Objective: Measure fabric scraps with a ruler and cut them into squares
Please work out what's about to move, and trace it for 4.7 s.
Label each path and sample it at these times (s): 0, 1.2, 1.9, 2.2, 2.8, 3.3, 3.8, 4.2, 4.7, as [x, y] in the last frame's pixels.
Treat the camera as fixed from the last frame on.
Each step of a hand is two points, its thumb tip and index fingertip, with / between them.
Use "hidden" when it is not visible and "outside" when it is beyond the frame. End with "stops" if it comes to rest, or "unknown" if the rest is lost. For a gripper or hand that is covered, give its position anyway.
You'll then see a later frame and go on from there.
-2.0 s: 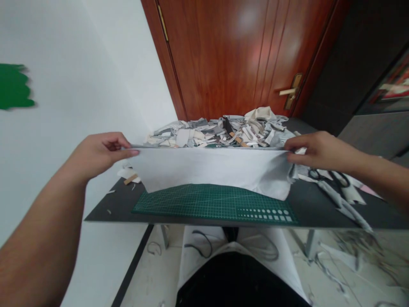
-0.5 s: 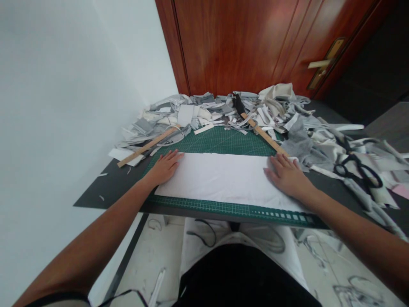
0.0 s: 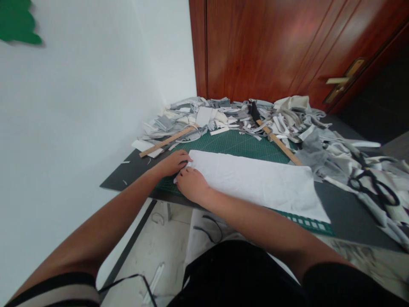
large white cloth: [252, 181] [239, 147] [263, 148] [247, 176] [234, 168] [234, 167] [238, 159] [258, 133] [246, 178]
left hand: [186, 163]/[192, 162] [225, 67]/[220, 73] [240, 147]/[231, 152] [232, 188]/[222, 190] [227, 140]/[225, 140] [231, 139]/[228, 138] [235, 137]/[231, 134] [240, 108]/[224, 107] [274, 153]/[270, 144]
right hand: [176, 181]/[178, 184] [304, 65]/[299, 70] [339, 156]/[330, 155] [281, 199]/[281, 204] [253, 140]/[252, 140] [256, 144]/[257, 145] [263, 140]/[263, 139] [306, 109]/[320, 107] [266, 178]/[256, 168]

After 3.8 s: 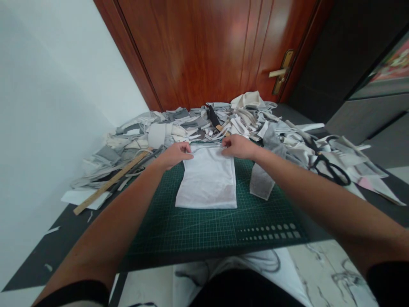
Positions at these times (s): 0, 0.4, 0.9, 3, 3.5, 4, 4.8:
large white cloth: [207, 177] [209, 158] [206, 223] hidden [264, 119] stops
small white fabric rectangle: [157, 135] [157, 135] [157, 135] [156, 130] [176, 130] [216, 149] [217, 126]
left hand: [194, 157]/[189, 154] [167, 145]/[146, 147] [216, 208]/[209, 194] [150, 134]/[150, 137] [161, 115]/[163, 114] [144, 134]/[146, 139] [144, 160]/[144, 157]
right hand: [224, 153]/[224, 152] [242, 134]/[257, 128] [217, 242]/[210, 216] unknown

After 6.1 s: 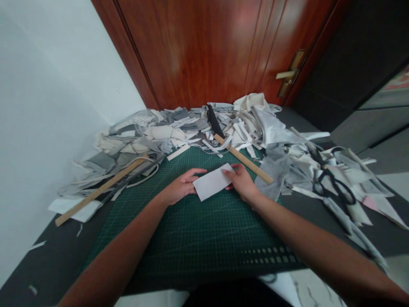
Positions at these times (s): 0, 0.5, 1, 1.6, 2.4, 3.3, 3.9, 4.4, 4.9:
large white cloth: [271, 128] [271, 128] [271, 128] [271, 128] [267, 130] [262, 128] [273, 129] stops
striped fabric scrap: hidden hidden hidden hidden hidden hidden [142, 136] [184, 156] [187, 163]
left hand: [203, 190]/[206, 174] [214, 182]/[207, 186] [213, 186]/[209, 183] [215, 187]/[214, 176] [133, 135]/[128, 126] [121, 135]/[120, 134] [111, 103]/[100, 103] [166, 149]/[160, 119] [170, 135]/[170, 130]
right hand: [224, 171]/[229, 169] [216, 177]/[213, 182] [214, 180]/[213, 179] [215, 182]/[212, 171] [273, 126]/[274, 128] [256, 126]/[262, 121] [162, 138]/[157, 115] [174, 123]/[183, 125] [225, 147]/[224, 139]

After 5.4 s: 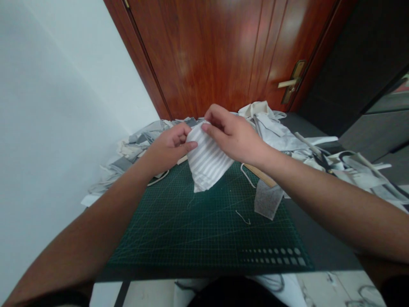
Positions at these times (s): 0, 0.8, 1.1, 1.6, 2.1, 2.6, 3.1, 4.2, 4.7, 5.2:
striped fabric scrap: [208, 159] [201, 155] [194, 181] [219, 160] [215, 172] [214, 201] [215, 209] [216, 208] [232, 220] [230, 209]
left hand: [199, 148]/[198, 146] [190, 144]/[183, 115] [201, 158]/[195, 112] [187, 181]/[191, 170] [177, 165]/[181, 157] [169, 221]/[180, 218] [211, 203]/[211, 189] [228, 198]/[211, 188] [235, 212]/[240, 192] [236, 196]/[222, 181]
right hand: [204, 129]/[204, 131] [218, 119]/[225, 93] [195, 142]/[204, 134] [226, 116]/[237, 113] [248, 130]/[245, 129] [264, 209]/[251, 211] [218, 213]/[218, 193] [237, 220]/[241, 200] [248, 259]/[241, 236] [240, 215]/[238, 198]

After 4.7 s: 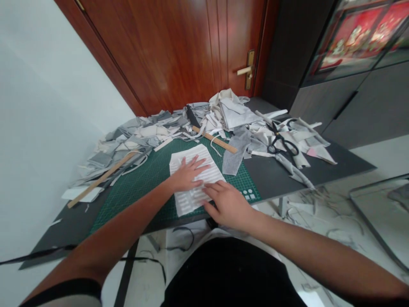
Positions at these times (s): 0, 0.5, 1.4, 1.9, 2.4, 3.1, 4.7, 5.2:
striped fabric scrap: [194, 178] [197, 175] [188, 174] stops
wooden ruler: [215, 140] [215, 140] [215, 140] [215, 140] [211, 136] [201, 162] hidden [198, 178]
left hand: [203, 178]/[207, 162] [204, 166]/[193, 158] [206, 169]/[213, 160] [207, 163]/[206, 153] [206, 164]/[205, 154] [200, 150]/[192, 142] unknown
right hand: [204, 199]/[203, 189] [206, 178]/[205, 167] [205, 192]/[205, 180] [216, 184]/[214, 172] [225, 145]/[227, 143] [207, 179]/[209, 184] [279, 155]/[279, 152] [304, 151]/[300, 148]

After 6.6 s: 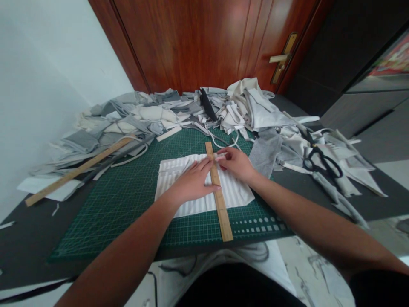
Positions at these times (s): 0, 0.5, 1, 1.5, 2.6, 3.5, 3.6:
pink tailor's chalk: [220, 158] [236, 183] [234, 193] [230, 190] [227, 197] [225, 190] [225, 189]
left hand: [219, 188]/[215, 161] [225, 196]/[221, 168] [225, 199]/[221, 171] [224, 202]/[221, 170] [224, 206]/[222, 170] [225, 204]/[218, 163] [226, 205]/[218, 162]
right hand: [219, 160]/[217, 155] [236, 187]/[237, 181] [235, 202]/[232, 189] [229, 197]/[227, 189] [228, 205]/[221, 193] [227, 197]/[221, 186] [227, 195]/[220, 185]

